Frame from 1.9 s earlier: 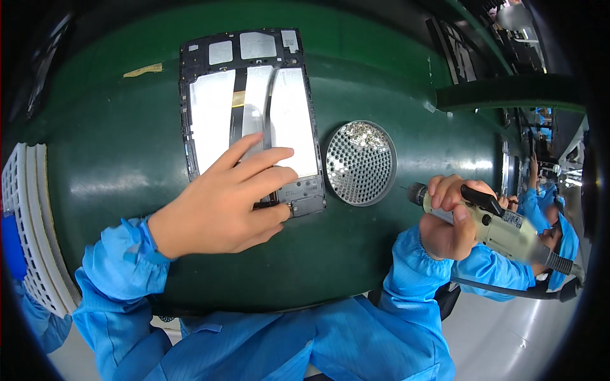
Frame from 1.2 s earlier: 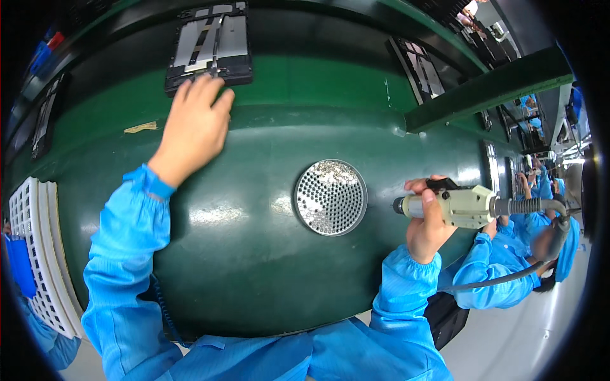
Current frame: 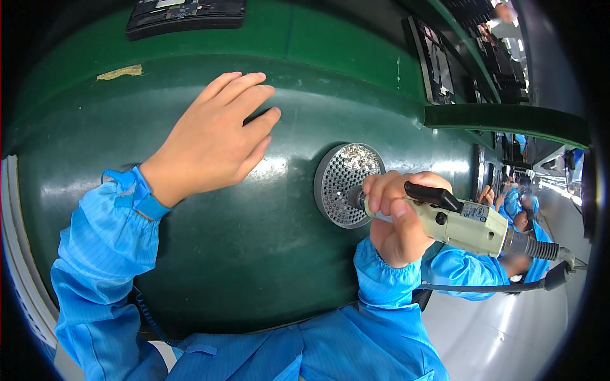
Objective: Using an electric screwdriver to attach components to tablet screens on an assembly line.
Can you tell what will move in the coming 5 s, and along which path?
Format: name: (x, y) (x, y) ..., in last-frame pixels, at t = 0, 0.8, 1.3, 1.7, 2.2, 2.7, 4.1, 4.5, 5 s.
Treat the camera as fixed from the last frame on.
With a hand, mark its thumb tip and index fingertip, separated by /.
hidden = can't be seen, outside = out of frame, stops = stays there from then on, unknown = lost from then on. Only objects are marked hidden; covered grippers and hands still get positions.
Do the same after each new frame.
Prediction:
electric screwdriver: (457, 221) (456, 229) (482, 258) (481, 253) (478, 245) (463, 227) (456, 214) (463, 217) (464, 221)
round perforated screw tray: (350, 185) (350, 185) (356, 192) (364, 184) (358, 178) stops
tablet screen assembly: (434, 62) (434, 62) (434, 62) (434, 62) (434, 62) (434, 62) (254, 196) (267, 189) (270, 188)
small black speaker module: hidden hidden hidden hidden hidden hidden (241, 262) (257, 259) (273, 213)
left hand: (257, 138)/(273, 115) (256, 138)/(274, 111) (327, 216)/(394, 173) (343, 222)/(388, 160) (298, 190)/(320, 135) (335, 124)/(327, 102) (188, 230)/(209, 200) (234, 261)/(256, 245) (256, 234)/(271, 220)
right hand: (393, 204)/(423, 175) (389, 208)/(423, 181) (452, 241)/(476, 215) (453, 235)/(476, 215) (446, 226)/(469, 209) (433, 212)/(453, 199) (432, 202)/(449, 188) (436, 204)/(452, 190) (436, 208)/(453, 194)

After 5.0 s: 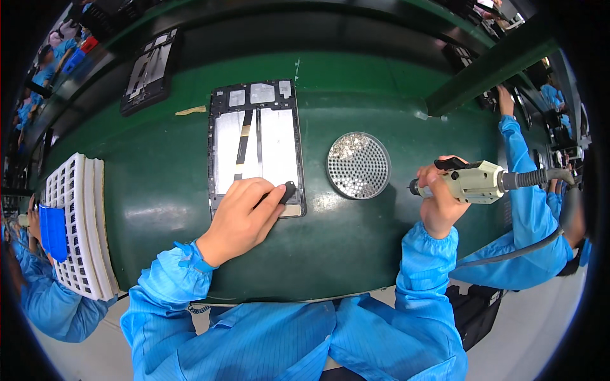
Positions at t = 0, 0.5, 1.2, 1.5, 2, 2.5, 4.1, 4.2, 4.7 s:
electric screwdriver: (467, 182) (468, 182) (409, 206) (363, 198) (359, 193) (370, 196) (337, 190) (317, 188) (296, 195)
small black speaker module: (286, 192) (288, 202) (314, 194) (318, 197) (319, 196) (320, 196) (313, 197) (313, 196) (308, 194)
left hand: (277, 211)/(282, 194) (279, 222)/(285, 212) (292, 224)/(308, 207) (298, 221)/(309, 206) (301, 220)/(310, 207) (299, 222)/(311, 208) (291, 220)/(291, 214) stops
right hand: (432, 174)/(446, 157) (432, 174)/(446, 158) (370, 217)/(391, 174) (334, 215)/(350, 177) (331, 214)/(344, 177) (340, 212)/(355, 178) (317, 217)/(335, 174) (297, 216)/(314, 179) (282, 216)/(298, 187)

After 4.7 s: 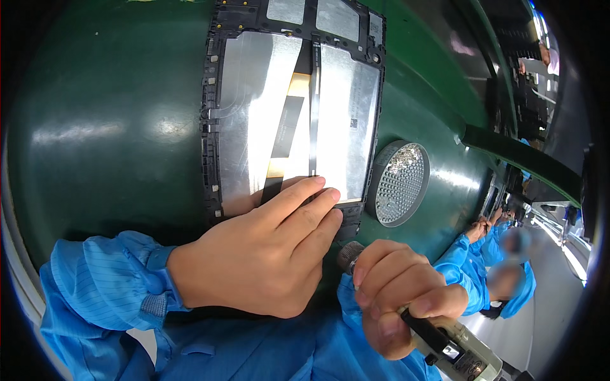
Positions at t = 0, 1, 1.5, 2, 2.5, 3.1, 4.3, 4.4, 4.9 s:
electric screwdriver: (440, 338) (485, 262) (487, 264) (485, 262) (485, 260) (481, 260) (479, 272) (479, 268) (479, 264)
tablet screen assembly: (294, 114) (340, 107) (353, 106) (354, 114) (367, 126) (384, 140) hidden hidden hidden
small black speaker module: (350, 219) (350, 220) (345, 220) (342, 219) (341, 216) (327, 208) hidden hidden hidden
left hand: (312, 251)/(310, 240) (317, 248)/(325, 240) (308, 251)/(315, 240) (304, 248)/(311, 240) (293, 252)/(304, 244) (282, 235)/(304, 224) (331, 117)/(360, 94) stops
right hand: (378, 325)/(427, 305) (470, 247)/(492, 229) (468, 249)/(490, 230) (469, 250)/(489, 230) (467, 244)/(487, 228) (453, 231)/(477, 223) (449, 245)/(472, 233) (442, 244)/(467, 233) (444, 244)/(466, 228)

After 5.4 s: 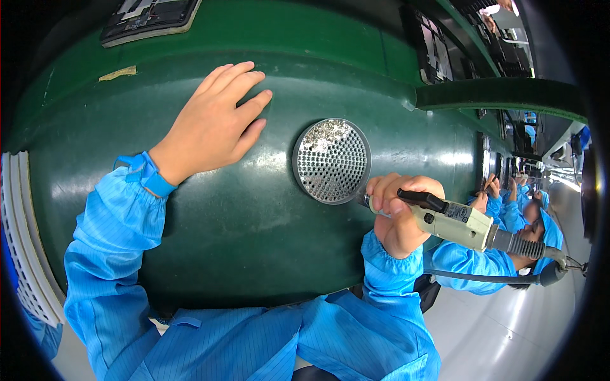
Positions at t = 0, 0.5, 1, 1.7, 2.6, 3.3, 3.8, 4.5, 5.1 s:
electric screwdriver: (446, 219) (495, 248) (447, 191) (423, 149) (424, 151) (456, 182) (461, 193) (448, 268) (382, 257)
tablet screen assembly: (433, 50) (433, 50) (433, 50) (433, 50) (398, 31) (218, 161) (211, 151) (207, 130) (206, 126)
small black speaker module: hidden hidden hidden hidden hidden (249, 229) (257, 202) (279, 192) (279, 193)
left hand: (253, 122)/(266, 95) (256, 119)/(270, 91) (250, 125)/(263, 99) (369, 66)/(382, 50) (314, 36)/(352, 22) (192, 231)/(213, 194) (244, 234)/(248, 222) (252, 220)/(267, 200) (255, 220)/(267, 204)
right hand: (391, 205)/(414, 183) (456, 226)/(480, 197) (419, 172)/(437, 167) (408, 165)/(425, 152) (402, 165)/(420, 147) (423, 164)/(436, 153) (428, 170)/(441, 159) (416, 260)/(453, 213) (331, 240)/(357, 201)

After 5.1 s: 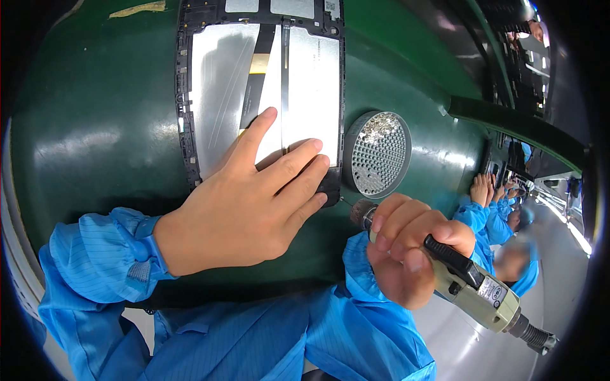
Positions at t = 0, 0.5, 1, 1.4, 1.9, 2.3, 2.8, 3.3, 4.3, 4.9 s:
electric screwdriver: (462, 281) (459, 275) (486, 247) (473, 227) (471, 225) (481, 251) (448, 306) (439, 304) (439, 307) (445, 305)
left hand: (299, 213)/(313, 196) (301, 212)/(312, 196) (291, 214)/(308, 197) (296, 215)/(310, 198) (298, 215)/(311, 197) (299, 217)/(307, 203) (284, 220)/(279, 218) (284, 220)/(281, 217) (283, 222)/(282, 217) (287, 223)/(293, 214)
right hand: (413, 259)/(448, 229) (401, 252)/(436, 223) (457, 229)/(488, 199) (423, 202)/(452, 174) (421, 198)/(448, 175) (461, 247)/(495, 210) (376, 282)/(424, 257) (369, 281)/(413, 253) (369, 282)/(413, 257) (366, 272)/(417, 253)

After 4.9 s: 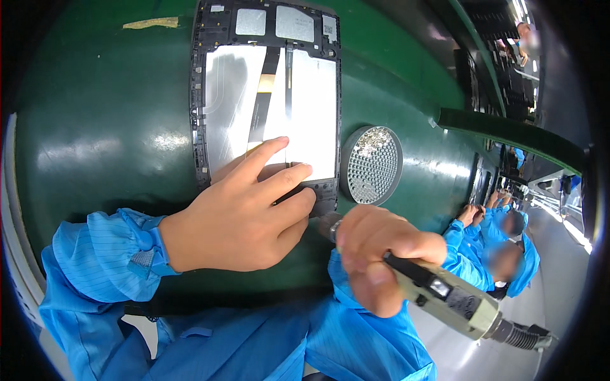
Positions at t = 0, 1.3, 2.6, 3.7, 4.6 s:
electric screwdriver: (438, 291) (476, 237) (462, 192) (465, 224) (459, 225)
tablet screen assembly: (267, 110) (294, 109) outside outside outside
small black speaker module: (323, 196) (319, 197) (334, 11) hidden hidden
left hand: (287, 227)/(293, 219) (281, 222)/(279, 219) (263, 33)/(288, 0) (260, 89)/(271, 55) (266, 92)/(278, 61)
right hand: (362, 266)/(408, 244) (449, 220)/(471, 200) (444, 178)/(453, 166) (427, 204)/(447, 186) (413, 206)/(435, 190)

